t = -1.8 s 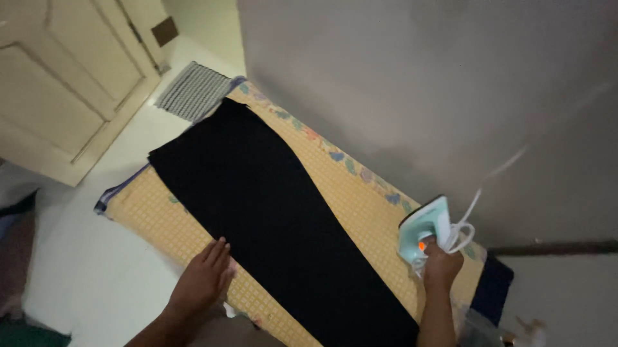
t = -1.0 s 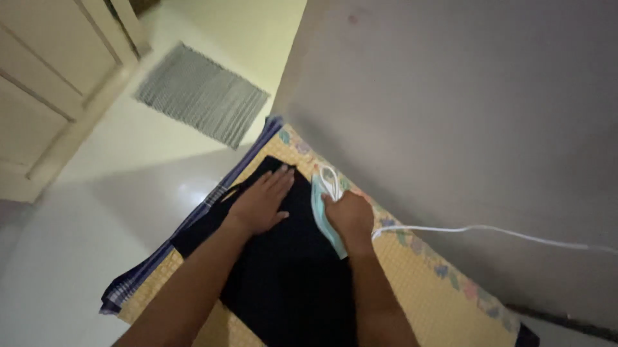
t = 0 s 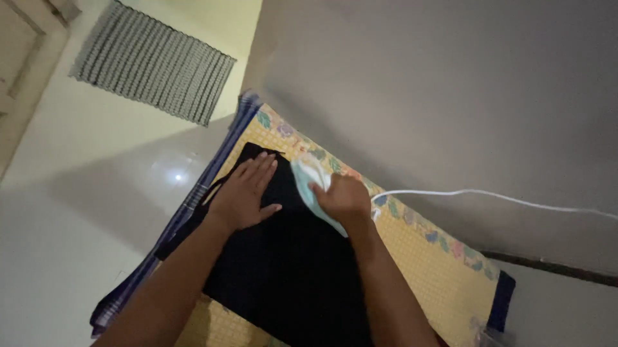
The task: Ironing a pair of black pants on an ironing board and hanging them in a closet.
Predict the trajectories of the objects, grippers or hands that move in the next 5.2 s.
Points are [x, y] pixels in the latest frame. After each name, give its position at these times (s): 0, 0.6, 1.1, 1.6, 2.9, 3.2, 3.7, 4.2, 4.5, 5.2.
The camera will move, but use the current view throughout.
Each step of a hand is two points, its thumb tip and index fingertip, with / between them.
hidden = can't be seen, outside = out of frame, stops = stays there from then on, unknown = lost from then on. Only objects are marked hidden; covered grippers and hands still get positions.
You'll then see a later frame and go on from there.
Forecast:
mint and white iron: [320, 193] [354, 214] outside outside outside outside outside outside [584, 272] outside
left hand: [279, 205]/[270, 160] [271, 203]/[279, 176] [343, 304]/[354, 275] [364, 331]/[372, 296] [327, 326]/[310, 291] [323, 327]/[307, 291] [333, 323]/[321, 289] outside/[387, 331] outside/[379, 314] [389, 345]/[385, 322]
right hand: [312, 180]/[334, 186] [336, 204]/[358, 205] [398, 346]/[409, 343] outside outside outside outside outside [556, 263]/[551, 258] [513, 325]/[535, 301]

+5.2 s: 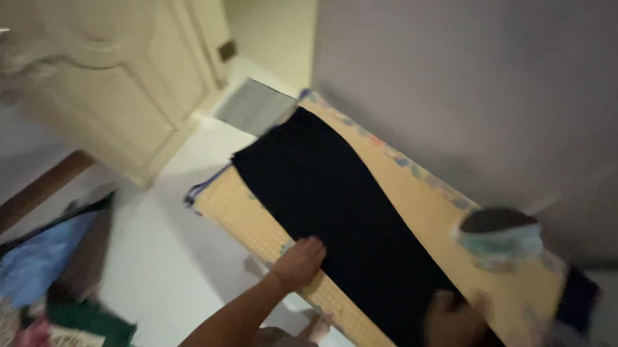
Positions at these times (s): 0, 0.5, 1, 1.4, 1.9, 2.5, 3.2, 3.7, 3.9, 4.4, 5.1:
left hand: [318, 266]/[323, 249] [264, 315]/[281, 283] outside outside outside outside outside outside outside outside outside
right hand: [437, 295]/[471, 289] outside outside outside outside outside outside outside outside outside outside

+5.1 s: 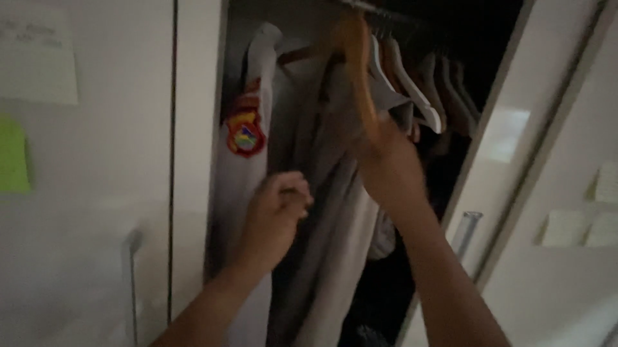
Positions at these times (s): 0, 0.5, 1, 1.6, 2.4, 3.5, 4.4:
wooden hanger: [355, 63] [496, 308] outside hidden outside outside outside
left hand: [302, 194]/[306, 185] [304, 322]/[310, 290] outside unknown
right hand: [364, 143]/[371, 132] outside outside outside outside outside outside

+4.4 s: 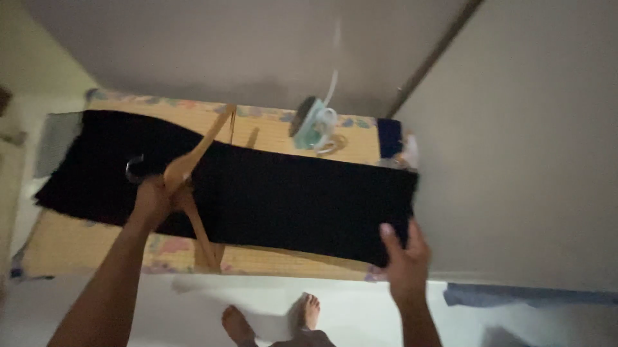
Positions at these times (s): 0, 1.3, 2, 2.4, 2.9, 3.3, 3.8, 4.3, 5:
black pants: [227, 193] [328, 104] [364, 179] [457, 230] hidden hidden outside outside outside
wooden hanger: [185, 175] hidden outside outside outside outside hidden outside outside
right hand: [386, 226]/[391, 219] [373, 207]/[383, 194] outside outside outside outside unknown

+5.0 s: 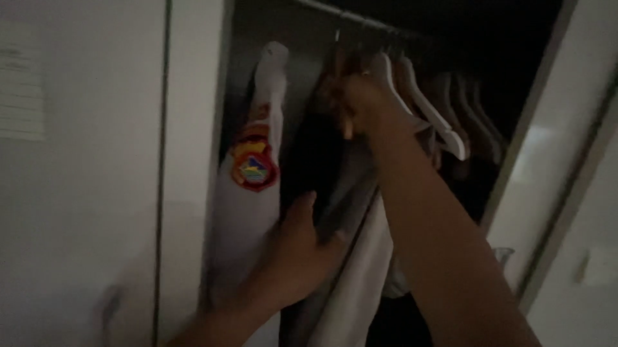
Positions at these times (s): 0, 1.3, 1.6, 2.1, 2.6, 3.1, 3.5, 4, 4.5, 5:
white sliding closet door: [536, 193] [487, 263] [435, 290] outside hidden hidden hidden hidden hidden hidden
left hand: [343, 233]/[309, 194] outside/[395, 319] outside outside unknown
right hand: [346, 80]/[345, 77] [414, 275]/[426, 267] [322, 300]/[332, 290] outside outside outside outside outside outside outside

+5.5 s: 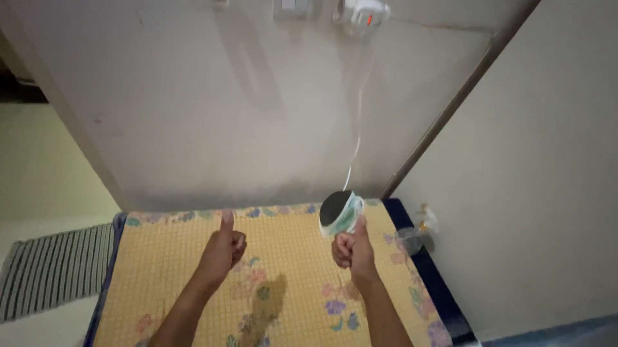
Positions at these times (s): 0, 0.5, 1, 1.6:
left hand: [226, 211]/[228, 249] [224, 208]/[224, 246] [240, 221]/[237, 258] [244, 213]/[239, 253]
right hand: [366, 218]/[350, 250] [365, 223]/[350, 261] [364, 242]/[350, 278] [366, 234]/[350, 270]

